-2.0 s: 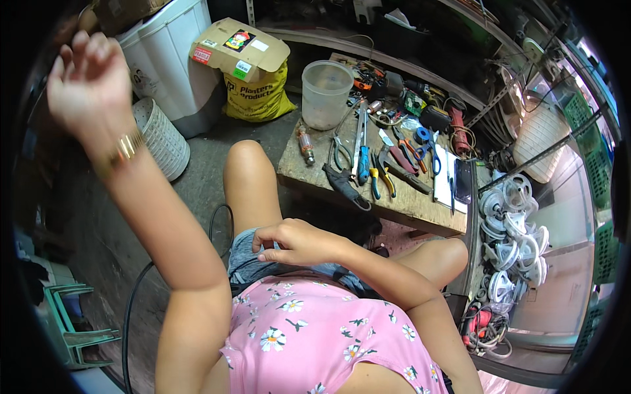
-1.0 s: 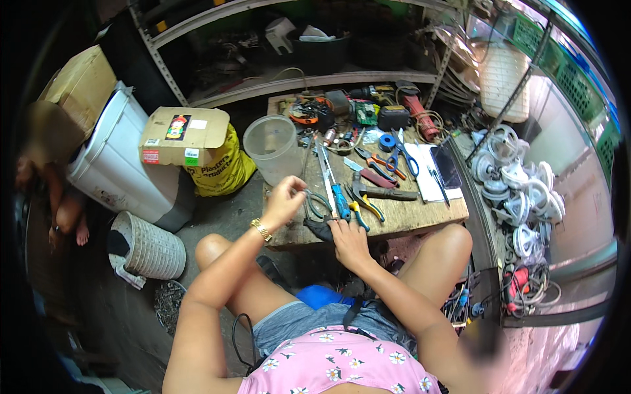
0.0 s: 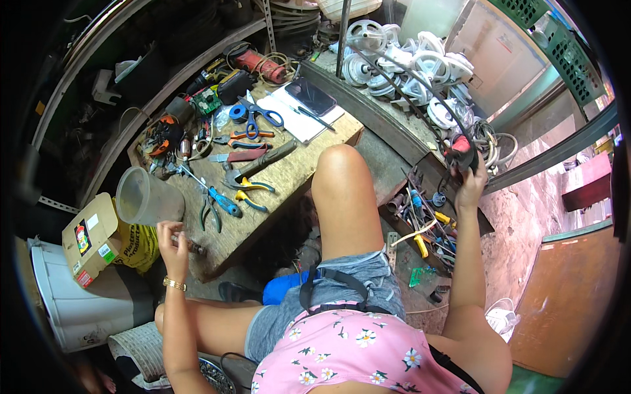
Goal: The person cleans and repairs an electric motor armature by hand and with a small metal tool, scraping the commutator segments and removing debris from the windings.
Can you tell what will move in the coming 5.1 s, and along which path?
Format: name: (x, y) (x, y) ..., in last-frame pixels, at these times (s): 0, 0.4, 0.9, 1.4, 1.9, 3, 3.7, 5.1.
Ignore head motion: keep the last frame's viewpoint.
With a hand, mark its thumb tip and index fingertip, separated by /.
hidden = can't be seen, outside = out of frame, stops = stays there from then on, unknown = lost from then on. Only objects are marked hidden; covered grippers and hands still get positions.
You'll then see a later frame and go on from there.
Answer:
copper-wound motor armature: (193, 246) (193, 246) (193, 246) (193, 246) (193, 246) (193, 246) (193, 246) (193, 219)
hacksaw with black wrapped handle: (424, 103) (437, 201) (429, 188) hidden hidden hidden hidden hidden
dark green-handled cutting pliers: (210, 211) (210, 211) (210, 211) (210, 211) (210, 211) (204, 203) (207, 179) (204, 178)
left hand: (181, 235)/(180, 227) (126, 224)/(114, 221) (128, 209)/(131, 211) (117, 197)/(113, 198) (121, 211)/(113, 210) (189, 239)/(184, 236) (201, 243)/(195, 241) (188, 225)/(183, 212)
right hand: (464, 162)/(468, 148) (461, 216)/(460, 218) (455, 210)/(461, 203) (458, 153)/(457, 142) (319, 232)/(316, 228) (206, 235)/(200, 216) (204, 213)/(200, 201) (211, 228)/(203, 197)

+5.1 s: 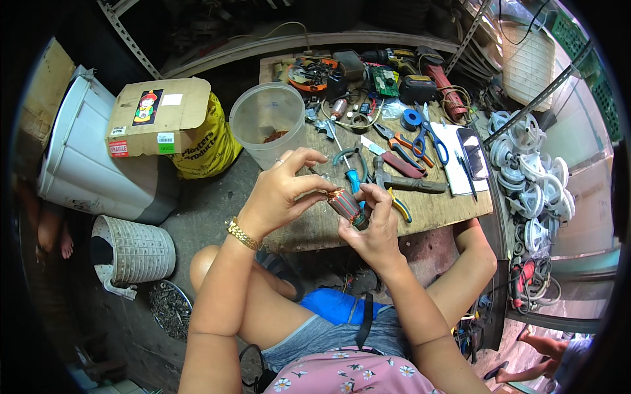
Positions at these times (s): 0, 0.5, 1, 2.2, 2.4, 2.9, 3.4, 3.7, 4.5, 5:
copper-wound motor armature: (344, 205) (342, 202) (335, 198) (338, 208) (334, 209) (325, 215) (311, 213) (310, 208) (305, 210) (305, 210)
translucent plastic tub: (269, 125) (269, 125) (269, 125) (269, 125) (269, 125) (269, 125) (269, 125) (269, 125) (287, 106) (291, 107)
left hand: (323, 202)/(331, 186) (318, 187)/(320, 180) (313, 176)/(315, 178) (330, 216)/(331, 224) (327, 213)/(328, 225) (312, 211)/(312, 195) (308, 226)/(300, 209) (305, 206)/(281, 181) (286, 140)/(248, 123) (275, 181)/(272, 159)
right hand: (341, 220)/(363, 187) (339, 217)/(369, 179) (344, 219)/(357, 186) (350, 174)/(373, 188) (344, 173)/(358, 180) (333, 188)/(340, 197) (370, 197)/(378, 191) (390, 210)/(396, 202) (473, 339)/(485, 340) (461, 339)/(473, 332)

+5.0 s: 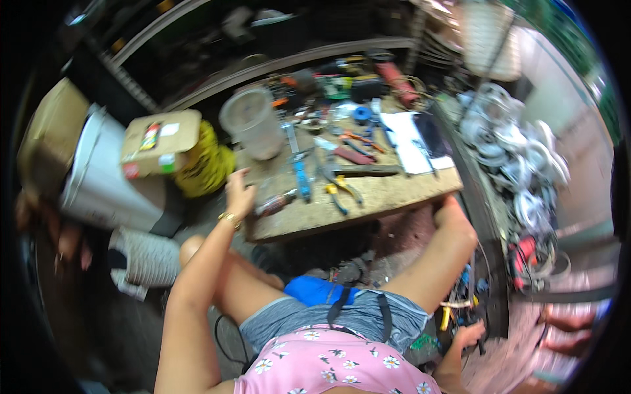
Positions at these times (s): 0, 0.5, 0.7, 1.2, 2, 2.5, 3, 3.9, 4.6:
copper-wound motor armature: (273, 205) (277, 201) (266, 200) (250, 201) (271, 210) (272, 210) stops
hacksaw with black wrapped handle: (475, 291) (485, 291) (496, 283) (541, 248) (279, 201) (277, 200) (275, 201) (276, 198) (269, 186)
left hand: (251, 187)/(247, 170) (280, 212)/(274, 196) (272, 212)/(267, 197) (260, 216)/(251, 195) (273, 218)/(264, 210) (272, 220)/(263, 212) (273, 219)/(264, 211) (269, 217)/(265, 212) (273, 214)/(266, 207)
right hand: (470, 330)/(483, 321) (484, 309)/(493, 306) (495, 318)/(501, 316) (514, 296)/(518, 289) (308, 240)/(310, 241) (300, 232)/(302, 236) (299, 231)/(301, 234) (296, 227)/(298, 229) (285, 213)/(287, 215)

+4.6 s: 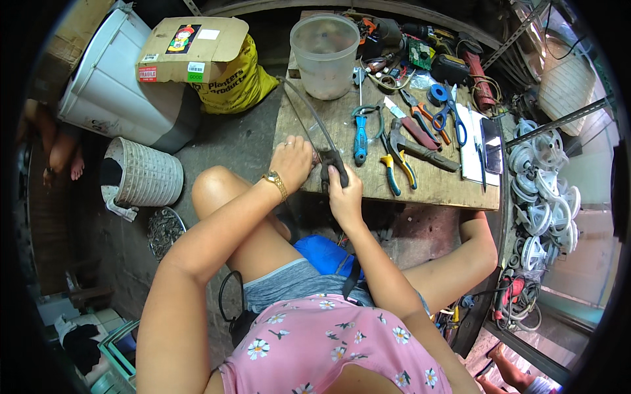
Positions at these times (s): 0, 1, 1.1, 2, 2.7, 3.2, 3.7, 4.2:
copper-wound motor armature: (317, 158) (314, 158) (315, 153) (315, 152) (312, 153) (302, 155) stops
hacksaw with black wrapped handle: (314, 128) (324, 154) (319, 139) (307, 124) (305, 126) (340, 108) (343, 94) (340, 94)
left hand: (309, 160)/(303, 150) (304, 156)/(300, 151) (307, 156)/(302, 151) (307, 156)/(302, 146) (306, 157)/(299, 147) (305, 169)/(290, 150) (304, 177)/(288, 152) (307, 174)/(292, 154)
right hand: (330, 168)/(329, 170) (342, 193)/(341, 196) (338, 179)/(338, 183) (328, 157)/(329, 161) (325, 156)/(327, 159) (383, 169)/(372, 171) stops

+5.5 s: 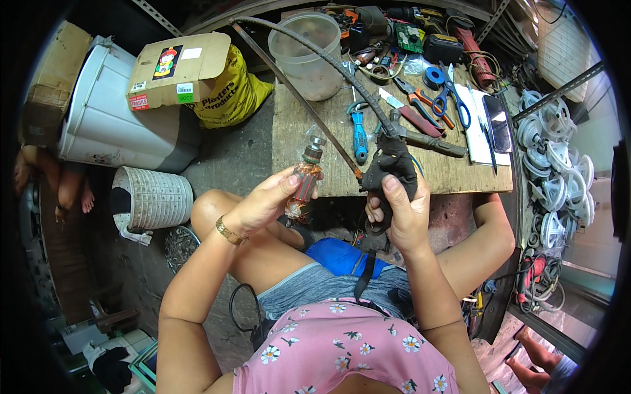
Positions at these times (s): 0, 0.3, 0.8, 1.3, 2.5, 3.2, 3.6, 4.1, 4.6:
copper-wound motor armature: (305, 182) (306, 174) (309, 174) (310, 175) (313, 174) (313, 170) (279, 169) (271, 139) (301, 122)
hacksaw with black wrapped handle: (330, 100) (331, 100) (319, 155) (309, 160) (296, 145) (295, 145) (307, 135) (290, 132) (290, 132)
left hand: (300, 174)/(320, 173) (311, 183)/(311, 170) (309, 185)/(300, 170) (309, 185)/(299, 175) (311, 183)/(303, 172) (311, 181)/(302, 167) (277, 182)/(266, 167) (287, 150)/(259, 134) (309, 133)/(286, 112)
right hand: (384, 174)/(376, 171) (387, 177)/(376, 172) (348, 205)/(347, 207) (340, 209)/(341, 209) (325, 182)/(328, 183) (329, 165)/(332, 169) (326, 171)/(338, 165) (341, 164)/(352, 147) (361, 110)/(375, 113)

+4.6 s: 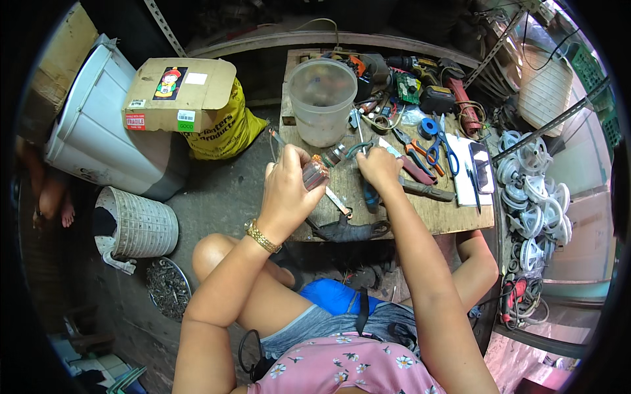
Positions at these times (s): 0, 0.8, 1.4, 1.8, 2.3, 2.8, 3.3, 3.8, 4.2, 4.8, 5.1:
copper-wound motor armature: (317, 171) (307, 167) (327, 173) (333, 182) (336, 189) (341, 197) (342, 199) (344, 200) (345, 199) (345, 204) (345, 194)
dark green-handled cutting pliers: (360, 149) (354, 146) (398, 148) (376, 161) (358, 175) (362, 186) (365, 188) (372, 183) (372, 184) (369, 194) (369, 185)
left hand: (323, 182)/(304, 160) (330, 176)/(313, 162) (332, 185)/(319, 165) (345, 197)/(331, 177) (347, 205)/(335, 182) (347, 211)/(338, 189) (343, 209)/(336, 189) (346, 210)/(339, 190) (350, 208)/(344, 188) (347, 214)/(343, 194) (346, 207)/(340, 185)
right hand: (360, 157)/(372, 160) (367, 140)/(372, 141) (401, 176)/(381, 145) (391, 165)/(388, 156) (380, 179)/(371, 159) (384, 180)/(383, 168) (389, 183)/(388, 180) (400, 184)/(395, 178) (392, 181)/(390, 167) (391, 191)/(393, 187) (390, 183)/(390, 181)

